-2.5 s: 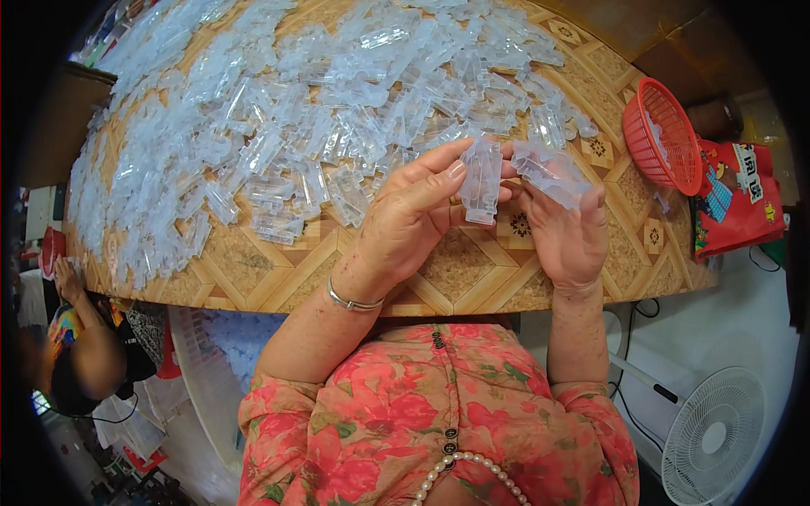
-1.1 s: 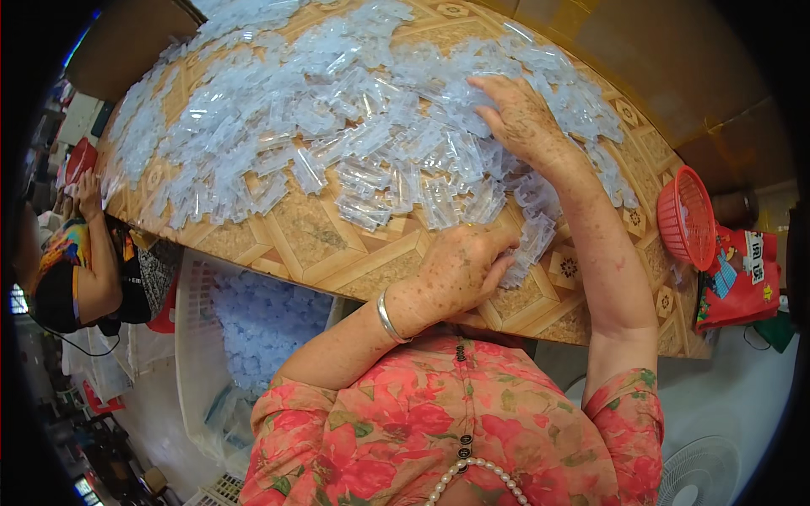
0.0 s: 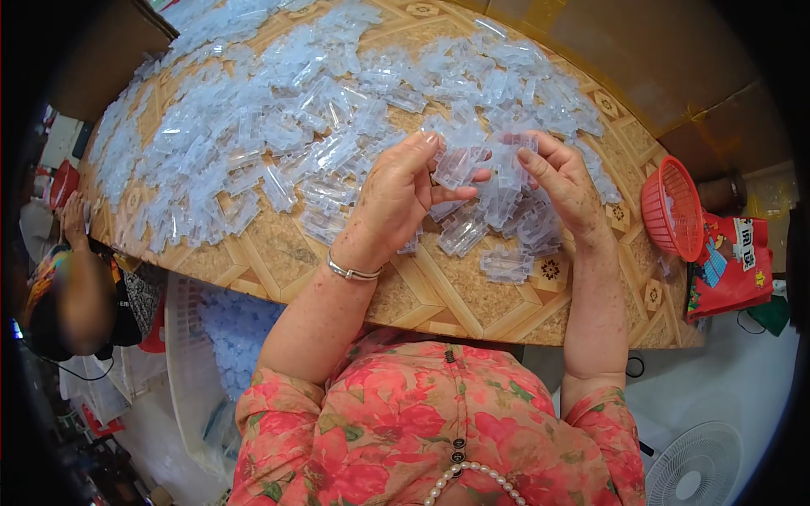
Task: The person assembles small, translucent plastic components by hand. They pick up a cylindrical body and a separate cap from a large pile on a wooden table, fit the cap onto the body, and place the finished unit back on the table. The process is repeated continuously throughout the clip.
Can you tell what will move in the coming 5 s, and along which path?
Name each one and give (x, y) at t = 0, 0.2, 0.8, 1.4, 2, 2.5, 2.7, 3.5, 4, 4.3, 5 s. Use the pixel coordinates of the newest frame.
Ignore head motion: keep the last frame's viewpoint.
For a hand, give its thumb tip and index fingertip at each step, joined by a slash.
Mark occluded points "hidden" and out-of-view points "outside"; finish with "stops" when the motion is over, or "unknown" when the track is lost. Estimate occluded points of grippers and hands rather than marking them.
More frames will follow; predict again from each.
translucent plastic shell half: (458, 162) (465, 167) (473, 170) (476, 169) (467, 166) (472, 177) (470, 177) (472, 169) (468, 178) (472, 185) (533, 213)
translucent plastic shell half: (511, 157) (514, 166) (522, 172) (519, 175) (510, 179) (504, 197) (501, 195) (508, 157) (501, 174) (501, 184) (537, 216)
left hand: (432, 133)/(459, 142) (437, 139)/(462, 152) (448, 150)/(468, 148) (453, 157)/(477, 142) (445, 151)/(471, 137) (482, 202)/(480, 156) (487, 202)/(482, 155) (480, 184)/(475, 142) (486, 198)/(484, 154) (488, 199)/(492, 164) (522, 214)/(544, 182)
right hand: (518, 149)/(502, 142) (521, 158)/(501, 153) (509, 195)/(511, 119) (530, 182)/(510, 123) (523, 179)/(513, 153) (507, 172)/(501, 152) (509, 172)/(502, 146) (505, 182)/(508, 127) (503, 217)/(497, 137) (497, 235)/(495, 150) (503, 253)/(548, 178)

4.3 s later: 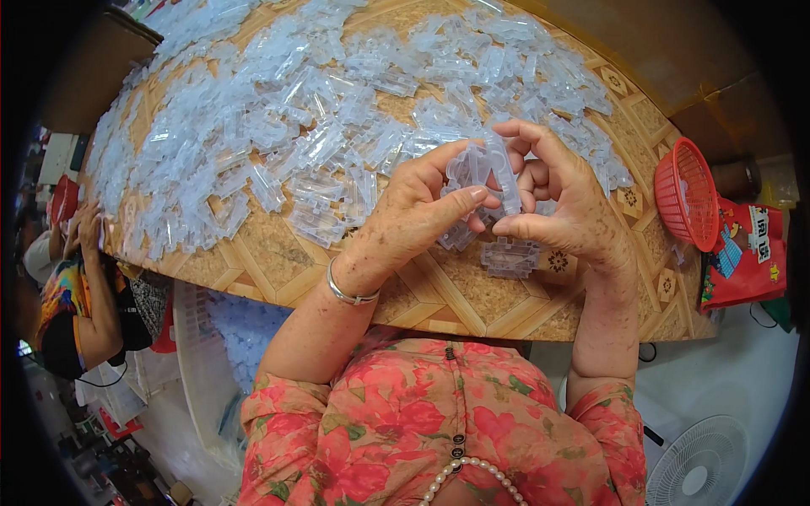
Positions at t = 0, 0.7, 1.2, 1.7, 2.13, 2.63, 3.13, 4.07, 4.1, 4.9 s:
translucent plastic shell half: (470, 175) (537, 206) (537, 270) (522, 260) (522, 258) (521, 259) (522, 251) (498, 282) (499, 281) (497, 275)
translucent plastic shell half: (502, 173) (542, 209) (541, 273) (527, 262) (525, 259) (524, 261) (525, 254) (499, 283) stops
left hand: (488, 191)/(492, 151) (523, 210)/(549, 171) (534, 293)/(553, 219) (514, 271)/(532, 215) (513, 267)/(533, 214) (508, 260)/(529, 213) (512, 263)/(523, 210) (486, 290)/(503, 260) (486, 289)/(503, 260) (486, 293)/(499, 247)
right hand: (499, 229)/(494, 135) (506, 249)/(554, 167) (507, 307)/(557, 229) (496, 293)/(540, 220) (496, 291)/(540, 218) (491, 294)/(537, 221) (492, 283)/(540, 215) (520, 290)/(515, 257) (515, 290)/(514, 258) (633, 188)/(639, 168)

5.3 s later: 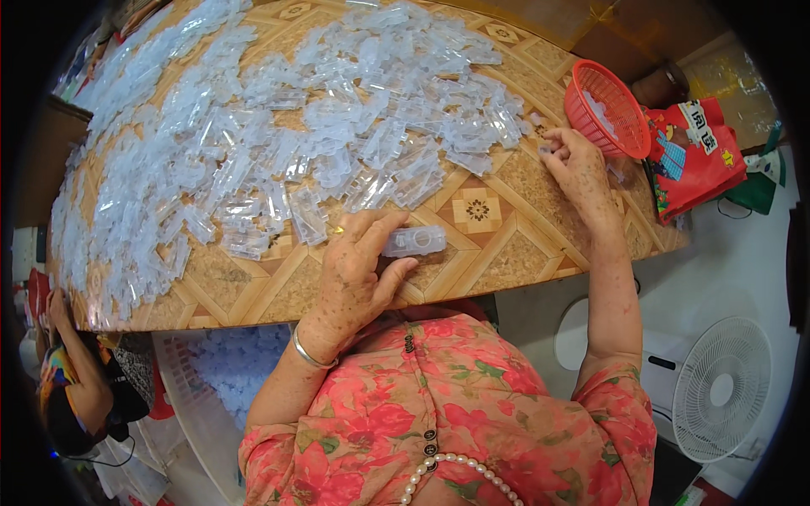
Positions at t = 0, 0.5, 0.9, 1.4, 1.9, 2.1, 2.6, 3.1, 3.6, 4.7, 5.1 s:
small round translucent cap: (552, 145) (526, 166) (520, 193) (530, 183) (428, 236) (423, 237) (420, 233) (426, 233) hidden hidden hidden
left hand: (409, 261)/(406, 214) (405, 261)/(404, 218) (405, 260)/(405, 218) (408, 260)/(407, 220) (411, 257)/(410, 224) (414, 257)/(412, 222) (412, 255)/(409, 219) (411, 255)/(396, 218) (427, 239)/(427, 220) (422, 245)/(425, 231) (196, 352)/(187, 339)
right hand: (546, 155)/(546, 138) (529, 172)/(527, 171) (520, 192)/(531, 201) (534, 188)/(538, 179) (450, 249)/(447, 227) (441, 248)/(438, 225) (433, 246)/(429, 219) (443, 224)/(442, 219) (432, 223)/(431, 226) (436, 218)/(437, 227) (440, 230)/(436, 234)

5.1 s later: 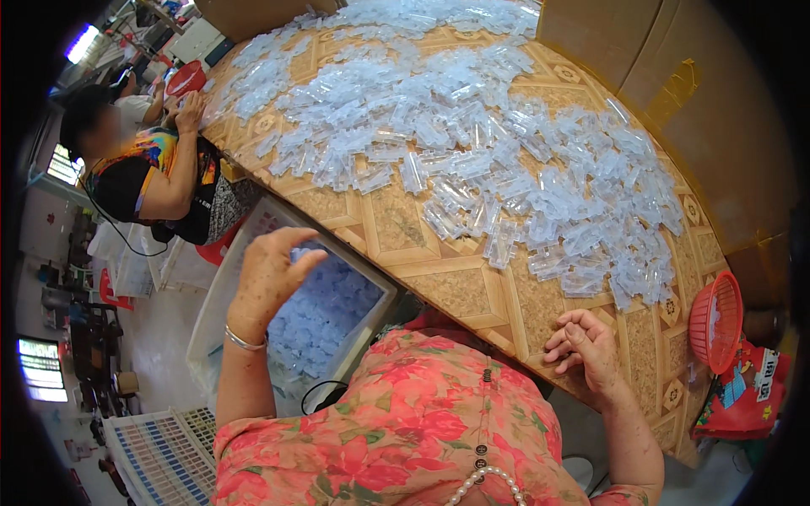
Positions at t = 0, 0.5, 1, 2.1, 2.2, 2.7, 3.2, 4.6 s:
translucent plastic shell half: hidden hidden (470, 115) (582, 293) (575, 289) (567, 284) (582, 286) (558, 281)
translucent plastic shell half: hidden hidden hidden hidden hidden (653, 295) (641, 321) (594, 322)
left hand: (329, 254)/(327, 238) (442, 145)/(449, 119) (469, 114)/(470, 106) (583, 302)/(596, 285) (575, 300)/(588, 278) (565, 292)/(573, 282) (580, 297)/(586, 290) (564, 301)/(573, 270)
right hand: (566, 322)/(558, 323) (569, 327)/(563, 323) (573, 326)/(567, 320) (574, 315)/(597, 293) (582, 317)/(601, 298) (641, 308)/(651, 301) (622, 342)/(635, 334) (624, 312)/(603, 315)

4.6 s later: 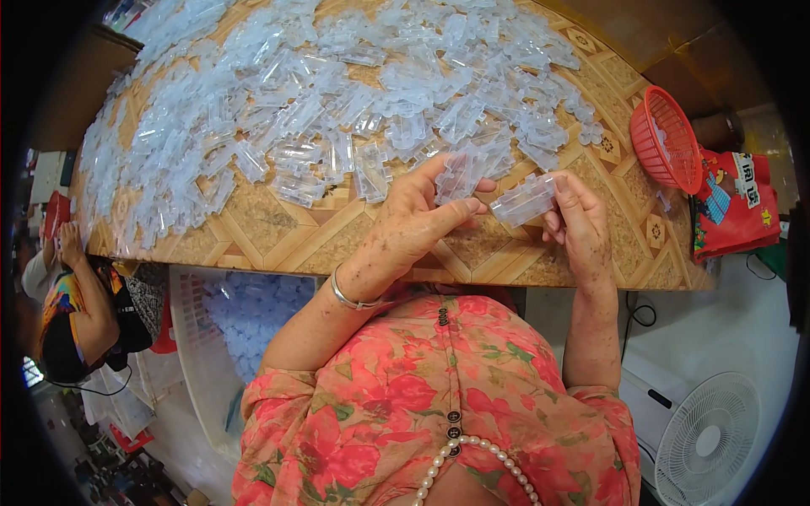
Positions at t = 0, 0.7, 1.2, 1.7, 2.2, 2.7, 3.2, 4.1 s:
translucent plastic shell half: (458, 178) (446, 112) (419, 114) (429, 119) (417, 112) (416, 113) (430, 126) (397, 106)
translucent plastic shell half: hidden hidden hidden (430, 28) (482, 75) (466, 97) (470, 138) hidden
left hand: (476, 197)/(472, 157) (469, 127)/(462, 90) (441, 124)/(424, 90) (452, 129)/(436, 93) (443, 120)/(431, 90) (445, 116)/(428, 84) (461, 138)/(451, 98) (393, 99)/(409, 81)
right hand: (556, 175)/(533, 189) (523, 118)/(522, 101) (400, 22)/(398, 7) (420, 38)/(414, 15) (513, 73)/(492, 52) (487, 109)/(492, 97) (467, 180)/(477, 89) (428, 76)/(430, 27)

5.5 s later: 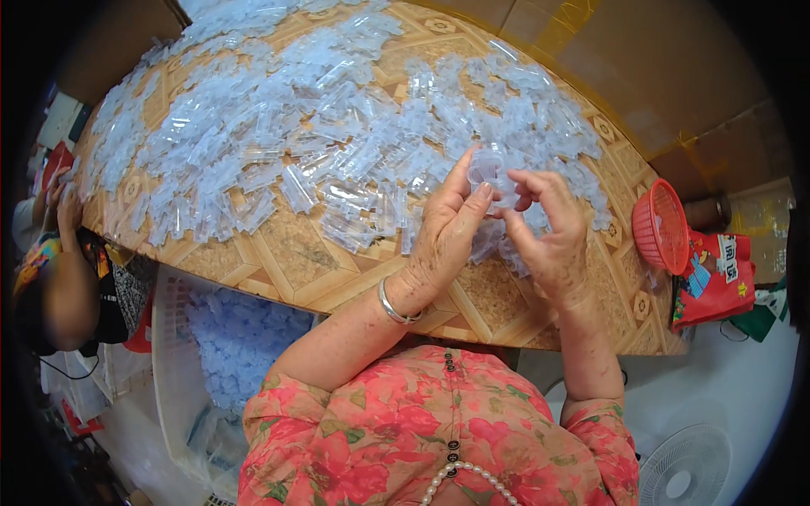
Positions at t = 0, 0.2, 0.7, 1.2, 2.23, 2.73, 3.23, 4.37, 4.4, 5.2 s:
translucent plastic shell half: (485, 173) (499, 197) (530, 253) (544, 275) (535, 276) (535, 275) (535, 276) (539, 271) (538, 271) (546, 276)
translucent plastic shell half: (504, 186) (526, 197) (545, 264) (548, 278) (539, 279) (539, 278) (538, 278) (542, 273) (542, 273) (548, 279)
left hand: (489, 187)/(483, 150) (512, 213)/(515, 178) (531, 244)/(545, 223) (547, 270)/(557, 238) (533, 274)/(545, 244) (535, 270)/(548, 240) (533, 275)/(542, 244) (540, 297)/(547, 234) (539, 301)/(547, 236) (535, 281)/(549, 242)
right hand: (510, 210)/(514, 175) (511, 237)/(527, 196) (526, 287)/(574, 230) (525, 298)/(570, 244) (518, 297)/(558, 251) (514, 295)/(559, 250) (513, 296)/(558, 251) (509, 293)/(562, 247) (508, 294)/(562, 248) (509, 300)/(564, 248)

